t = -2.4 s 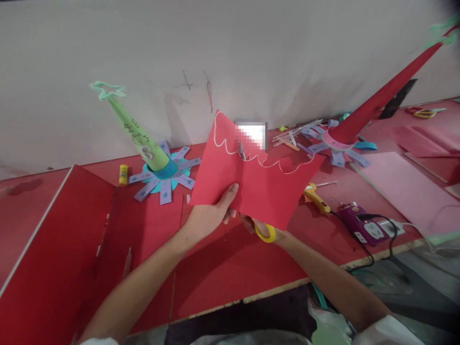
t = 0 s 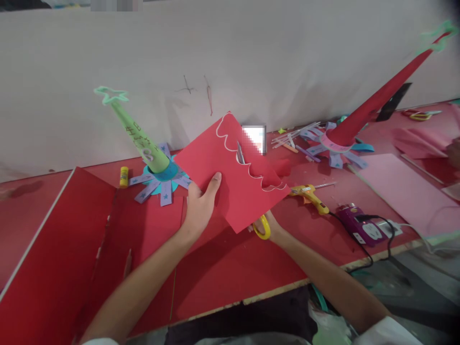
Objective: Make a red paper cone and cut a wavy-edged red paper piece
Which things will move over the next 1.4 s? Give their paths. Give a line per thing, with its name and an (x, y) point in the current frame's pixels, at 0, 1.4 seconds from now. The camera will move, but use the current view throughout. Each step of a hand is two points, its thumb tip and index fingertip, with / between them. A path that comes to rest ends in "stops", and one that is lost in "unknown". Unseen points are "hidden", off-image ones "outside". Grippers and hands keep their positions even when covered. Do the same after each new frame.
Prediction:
red paper sheet with white wavy line: (230, 174) (189, 177)
yellow-handled scissors: (257, 218) (238, 204)
left hand: (218, 173)/(217, 171) (184, 161)/(175, 173)
right hand: (243, 211)/(250, 220) (240, 221)/(236, 222)

